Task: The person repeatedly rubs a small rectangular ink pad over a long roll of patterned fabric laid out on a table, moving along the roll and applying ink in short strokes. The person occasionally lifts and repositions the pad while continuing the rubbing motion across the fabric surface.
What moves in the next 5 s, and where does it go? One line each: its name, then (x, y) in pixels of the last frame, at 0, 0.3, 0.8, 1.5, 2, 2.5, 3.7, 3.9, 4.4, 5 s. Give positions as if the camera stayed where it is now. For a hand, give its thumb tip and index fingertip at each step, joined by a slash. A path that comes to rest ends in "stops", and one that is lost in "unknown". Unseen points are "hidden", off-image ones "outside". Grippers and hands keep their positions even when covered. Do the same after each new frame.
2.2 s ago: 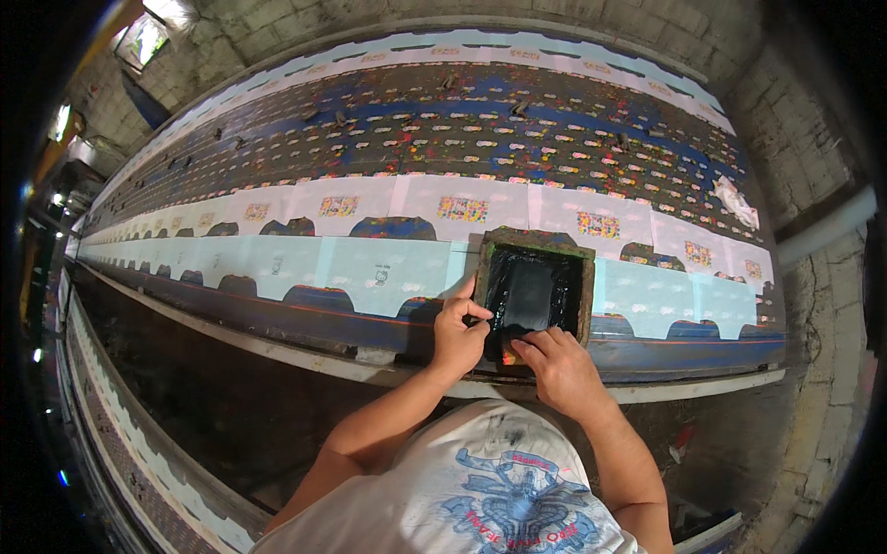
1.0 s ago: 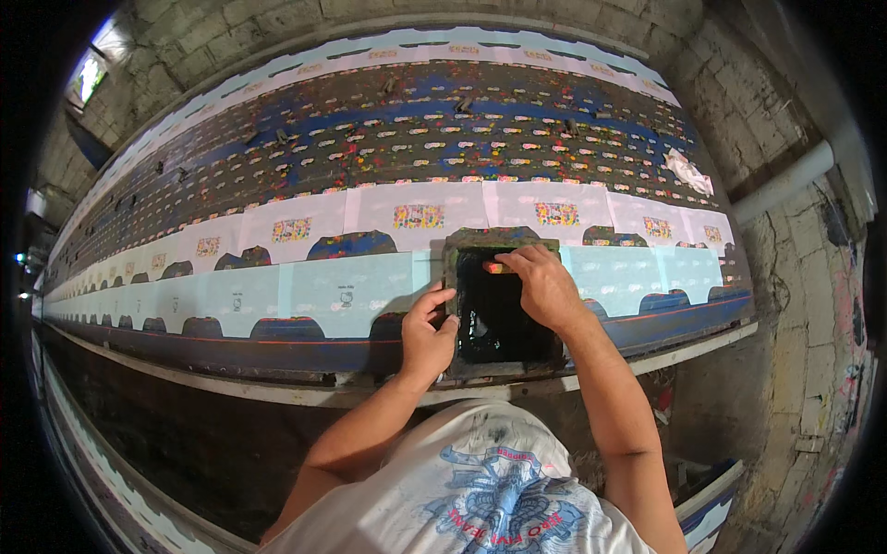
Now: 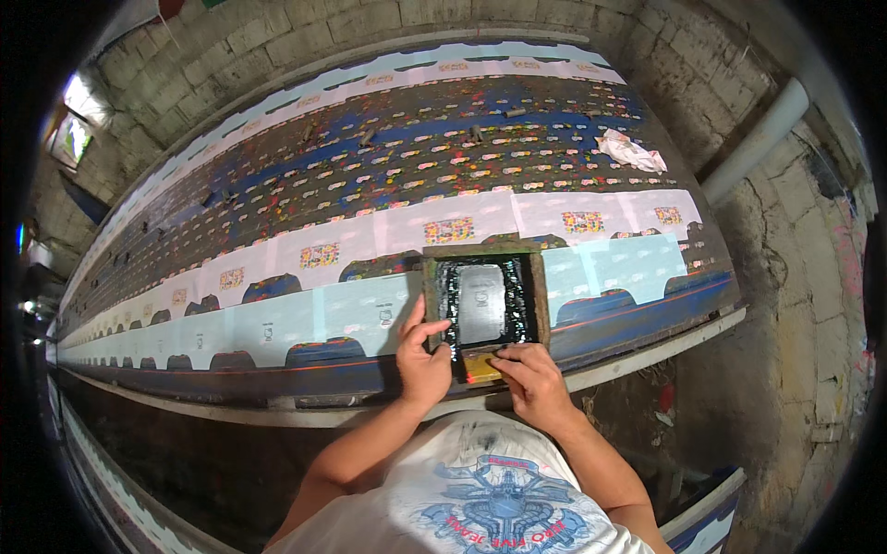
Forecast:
wooden screen-printing frame with black ink: (484, 310) (529, 305) (526, 303) (531, 305) (532, 304) (529, 304) (646, 283) (638, 278) stops
small yellow squeegee: (484, 367) (530, 358) (530, 356) (526, 315) (531, 281) (530, 351) (652, 324) (649, 318) (645, 260) (652, 307)
left hand: (443, 345)/(447, 325) (485, 336)/(489, 315) (486, 337)/(490, 318) (492, 337)/(498, 326) (492, 335)/(497, 327) (491, 338)/(496, 329) (606, 308)/(612, 298) (608, 304)/(614, 295) stops
right hand: (507, 375)/(495, 360) (555, 368)/(544, 353) (554, 363)/(532, 347) (553, 322)/(523, 305) (558, 291)/(529, 276) (553, 361)/(528, 340) (661, 331)/(654, 319) (662, 324)/(650, 312) (659, 264)/(645, 260) (668, 306)/(649, 301)

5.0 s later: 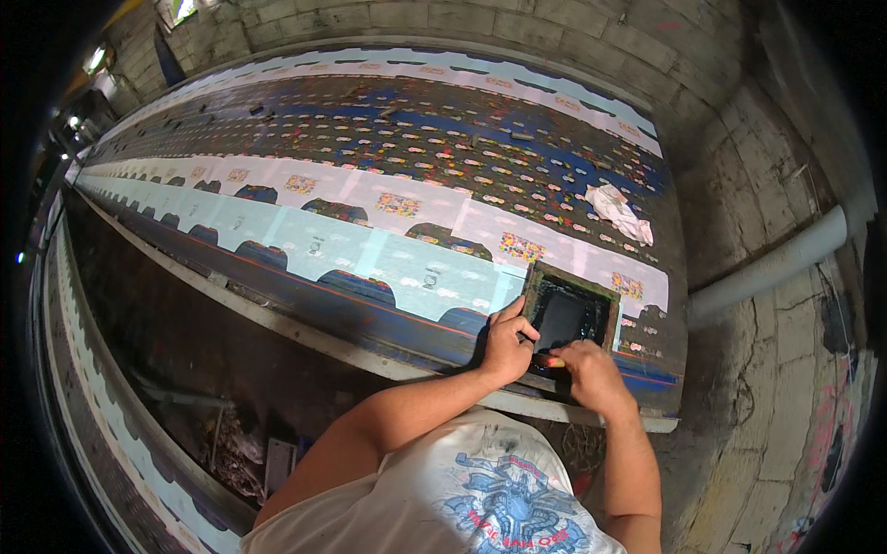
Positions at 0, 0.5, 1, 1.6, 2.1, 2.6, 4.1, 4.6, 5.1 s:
wooden screen-printing frame with black ink: (565, 327) (564, 331) (568, 327) (542, 382) (572, 485) (594, 488) (666, 344) (694, 225) (691, 186)
small yellow squeegee: (556, 360) (554, 337) (559, 374) (560, 431) (606, 497) (625, 489) (687, 372) (711, 265) (714, 226)
crumpled pale pink rag: (618, 213) (618, 213) (618, 213) (618, 213) (618, 213) (618, 213) (653, 230) hidden hidden
left hand: (526, 341)/(531, 338) (522, 345)/(528, 342) (518, 344)/(522, 337) (519, 438)/(513, 444) (574, 523)/(570, 536) (599, 519)/(596, 535) (665, 396)/(670, 398) (690, 265)/(693, 249) (693, 221)/(698, 209)
right hand: (575, 368)/(555, 351) (570, 354)/(556, 329) (579, 381)/(586, 356) (641, 364)/(644, 335) (638, 352)/(635, 330) (638, 346)/(633, 329) (649, 230)/(640, 230) (650, 227)/(622, 219) (638, 203)/(619, 185)

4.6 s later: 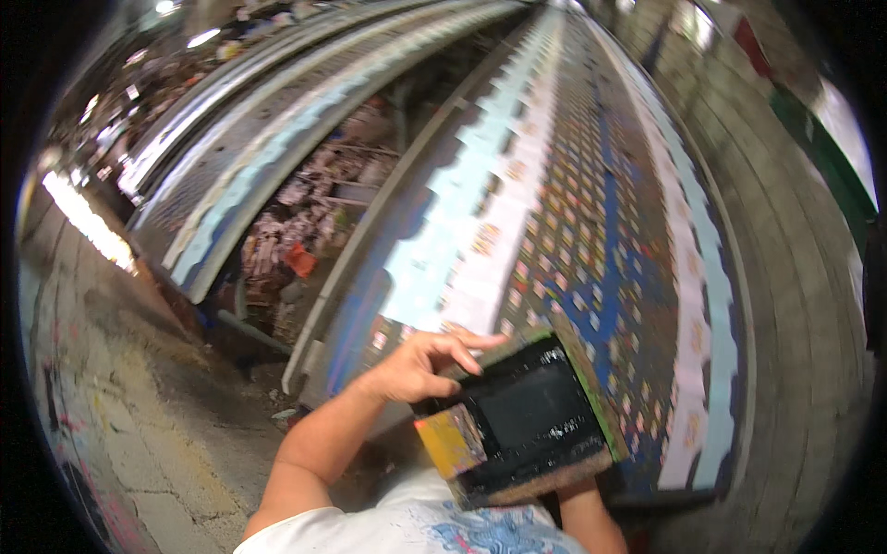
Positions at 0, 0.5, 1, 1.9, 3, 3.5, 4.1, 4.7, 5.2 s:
wooden screen-printing frame with black ink: (517, 415) (591, 433) (588, 434) (631, 423) (763, 436) (744, 429) (710, 511) (713, 428) (718, 428)
small yellow squeegee: (450, 440) (511, 459) (503, 448) (582, 463) (740, 468) (736, 464) (719, 516) (725, 430) (727, 432)
left hand: (454, 395)/(469, 379) (522, 410)/(537, 405) (525, 405)/(534, 402) (583, 425)/(588, 395) (740, 446)/(748, 429) (724, 466)/(731, 454) (700, 541)/(697, 544) (715, 460)/(720, 451) (708, 456)/(712, 455)
right hand: (548, 441)/(560, 409) (578, 418)/(600, 389) (573, 424)/(588, 400) (652, 485)/(663, 476) (769, 472)/(770, 458) (759, 444)/(758, 421) (736, 475)/(727, 468) (731, 394)/(722, 390) (742, 402)/(741, 398)

